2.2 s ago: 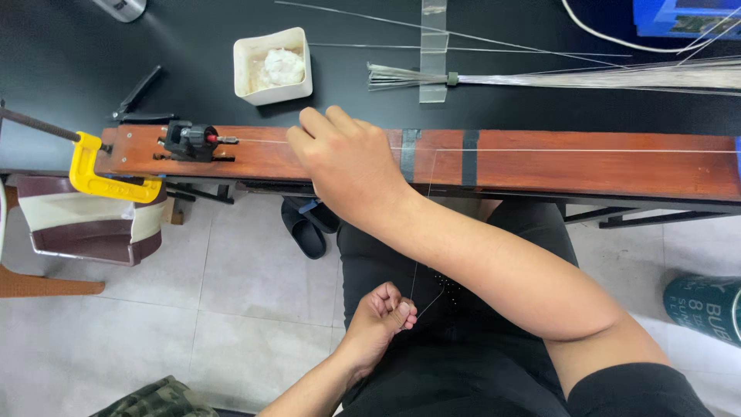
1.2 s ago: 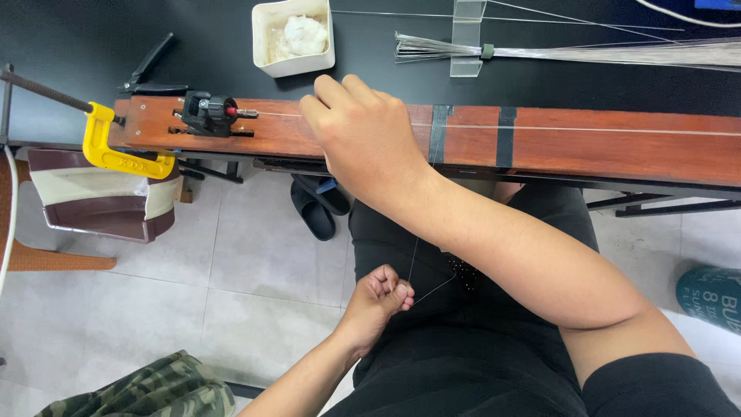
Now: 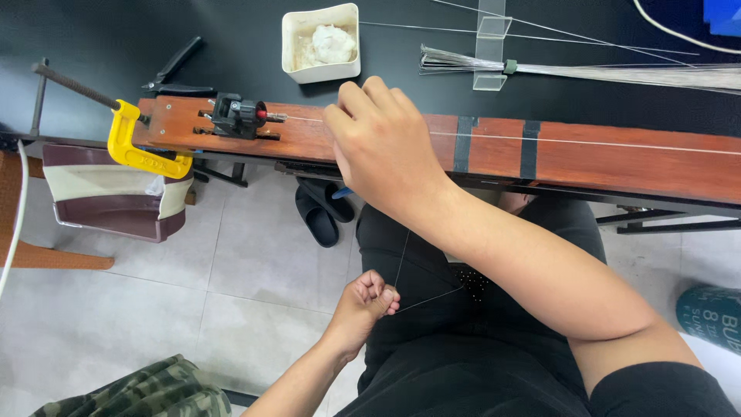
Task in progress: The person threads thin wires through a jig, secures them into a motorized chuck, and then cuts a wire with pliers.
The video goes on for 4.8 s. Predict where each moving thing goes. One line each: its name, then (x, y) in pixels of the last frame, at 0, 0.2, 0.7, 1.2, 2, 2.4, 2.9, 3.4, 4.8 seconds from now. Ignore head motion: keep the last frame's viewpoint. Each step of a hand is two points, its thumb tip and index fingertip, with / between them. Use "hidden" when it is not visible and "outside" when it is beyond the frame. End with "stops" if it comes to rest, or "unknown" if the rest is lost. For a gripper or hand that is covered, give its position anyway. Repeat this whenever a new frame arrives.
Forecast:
short fine wire: (398, 272) (393, 272) (387, 265) (379, 261) (365, 258) (360, 252) (346, 250) (338, 249) (310, 237)
left hand: (395, 291)/(379, 297) (390, 290)/(375, 296) (384, 284)/(373, 291) (376, 283)/(362, 290) (362, 282)/(348, 290) (357, 282)/(340, 289) (347, 281)/(332, 290) (337, 280)/(318, 286) (313, 280)/(296, 285)
right hand: (360, 127)/(355, 138) (372, 141)/(374, 147) (579, 135)/(571, 138) (603, 137)/(591, 141) (575, 128)/(565, 140) (570, 129)/(557, 140) (555, 129)/(549, 140) (532, 124)/(521, 134) (566, 145)/(550, 140)

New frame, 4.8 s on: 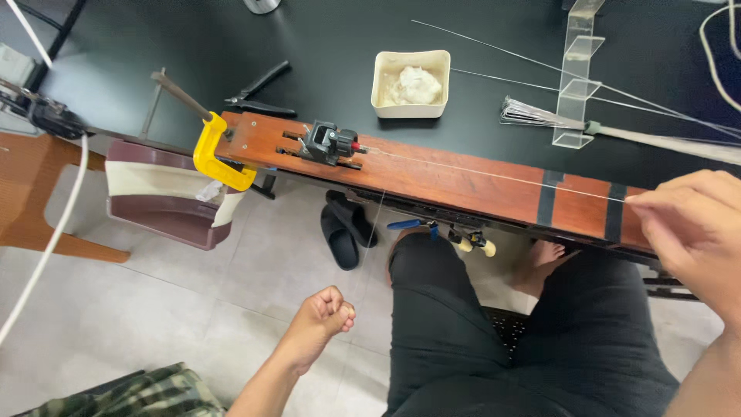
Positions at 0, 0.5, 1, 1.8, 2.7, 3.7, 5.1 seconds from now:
blue-handled wire cutters: (413, 225) (413, 225) (413, 225) (417, 246) (396, 199) (401, 168) (409, 170)
long thin steel wire: (608, 198) (614, 200) (614, 202) (619, 196) (569, 183) (565, 191) (598, 205)
short fine wire: (361, 266) (357, 258) (355, 253) (342, 219) hidden hidden hidden
left hand: (353, 310)/(335, 312) (347, 307)/(330, 310) (347, 299)/(331, 303) (405, 264)/(410, 271) (343, 131)/(361, 143) (360, 127)/(365, 130) (349, 152)/(358, 155)
right hand: (646, 212)/(631, 205) (678, 214)/(673, 211) (692, 219)/(687, 213) (405, 266)/(431, 238) (390, 188)/(370, 189) (392, 172)/(390, 143) (396, 183)/(388, 177)

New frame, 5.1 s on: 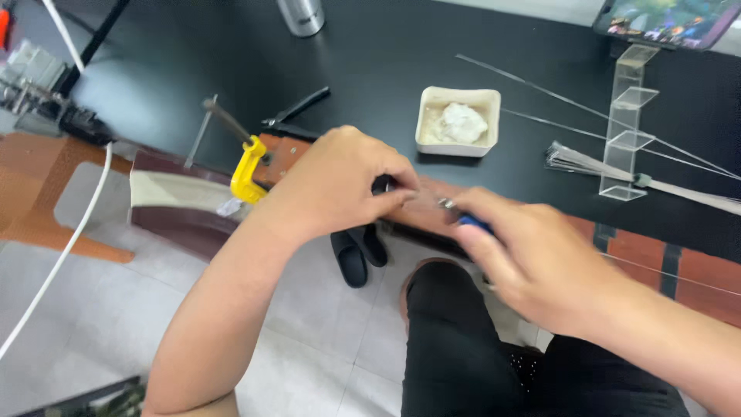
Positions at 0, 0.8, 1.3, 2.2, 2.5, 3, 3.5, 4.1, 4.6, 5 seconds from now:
blue-handled wire cutters: (467, 219) (698, 332) outside outside outside outside outside outside outside outside
long thin steel wire: (666, 276) (723, 286) outside outside outside outside (684, 147) (657, 141) stops
left hand: (404, 194)/(411, 197) (251, 238)/(220, 231) outside outside outside outside (692, 134)/(687, 149) outside outside outside
right hand: (459, 235)/(444, 225) (619, 315)/(557, 256) outside outside outside outside outside outside outside outside

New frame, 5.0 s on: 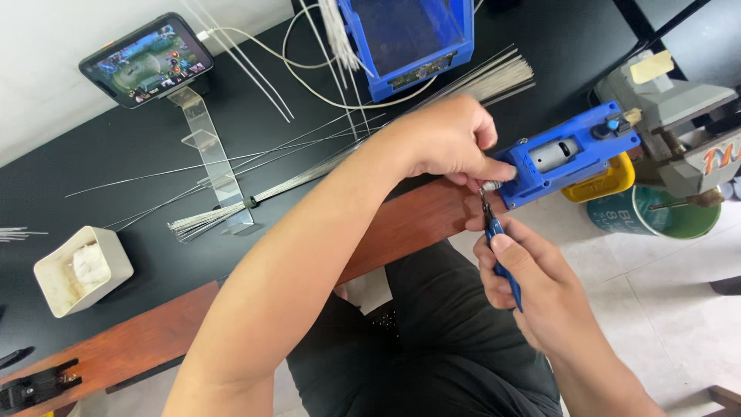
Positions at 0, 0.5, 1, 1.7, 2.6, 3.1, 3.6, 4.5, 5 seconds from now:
blue-handled wire cutters: (496, 237) (333, 323) (219, 383) (242, 338) stops
long-nose pliers with cream and black handles: (260, 337) (260, 337) (260, 337) (246, 341) (135, 242) (132, 243) (141, 228) (134, 239) (146, 239)
long thin steel wire with hooked end: hidden hidden hidden hidden hidden hidden (247, 213) (245, 213) (36, 304)
left hand: (512, 183)/(478, 153) (379, 292)/(359, 298) (133, 269)/(136, 252) (165, 234)/(154, 227) (109, 259)/(89, 259) (115, 256)/(88, 259) (121, 254)/(95, 255) (116, 249)/(99, 247) outside
right hand: (496, 241)/(478, 240) (462, 59)/(505, 52) (230, 387)/(241, 399) (242, 353)/(246, 326) (160, 238)/(173, 238) (153, 244)/(153, 243) (154, 229)/(171, 223) (156, 233)/(158, 236) (162, 236)/(161, 236)

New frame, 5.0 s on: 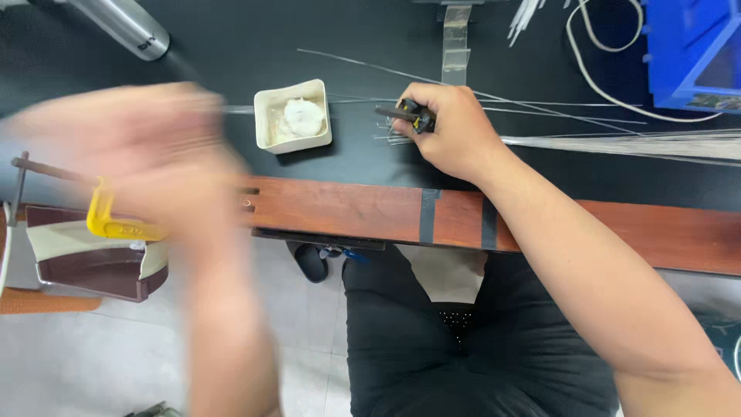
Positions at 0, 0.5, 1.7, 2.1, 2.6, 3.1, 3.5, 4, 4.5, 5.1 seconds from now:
long-nose pliers with cream and black handles: (415, 116) (590, 251) (243, 195) (259, 189) (290, 197) (283, 205) (283, 223) (292, 213) (294, 202) (313, 195)
long thin steel wire with hooked end: (347, 115) hidden (386, 295) (381, 281) (389, 288) (386, 290) (269, 223) (254, 206) (260, 194) (292, 155)
right hand: (396, 123)/(401, 122) (572, 222)/(543, 223) (237, 208)/(229, 204) (250, 210)/(244, 210) (280, 207)/(273, 213) (271, 215)/(262, 221) (270, 230)/(259, 234) (285, 211)/(273, 216) (310, 214)/(266, 210) (333, 217)/(309, 181)

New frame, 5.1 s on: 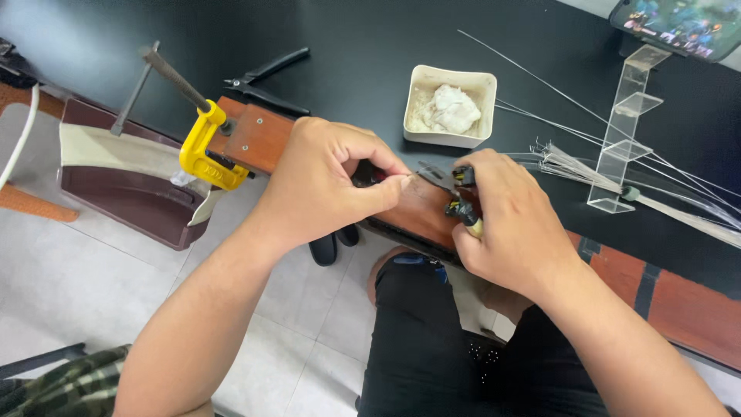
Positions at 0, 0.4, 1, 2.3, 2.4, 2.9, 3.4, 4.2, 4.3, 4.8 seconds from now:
long-nose pliers with cream and black handles: (460, 195) (452, 191) (441, 203) (494, 184) (564, 231) outside outside outside outside outside
long thin steel wire with hooked end: (527, 155) (550, 144) (561, 136) (683, 241) (739, 262) outside outside outside outside outside
left hand: (406, 174)/(407, 186) (401, 173)/(406, 182) (390, 150)/(395, 143) (469, 197)/(471, 178) (538, 233)/(544, 200) outside outside outside outside outside
right hand: (475, 226)/(462, 178) (466, 226)/(446, 175) (439, 229)/(436, 239) (481, 196)/(491, 210) (540, 231)/(558, 244) outside outside outside outside outside

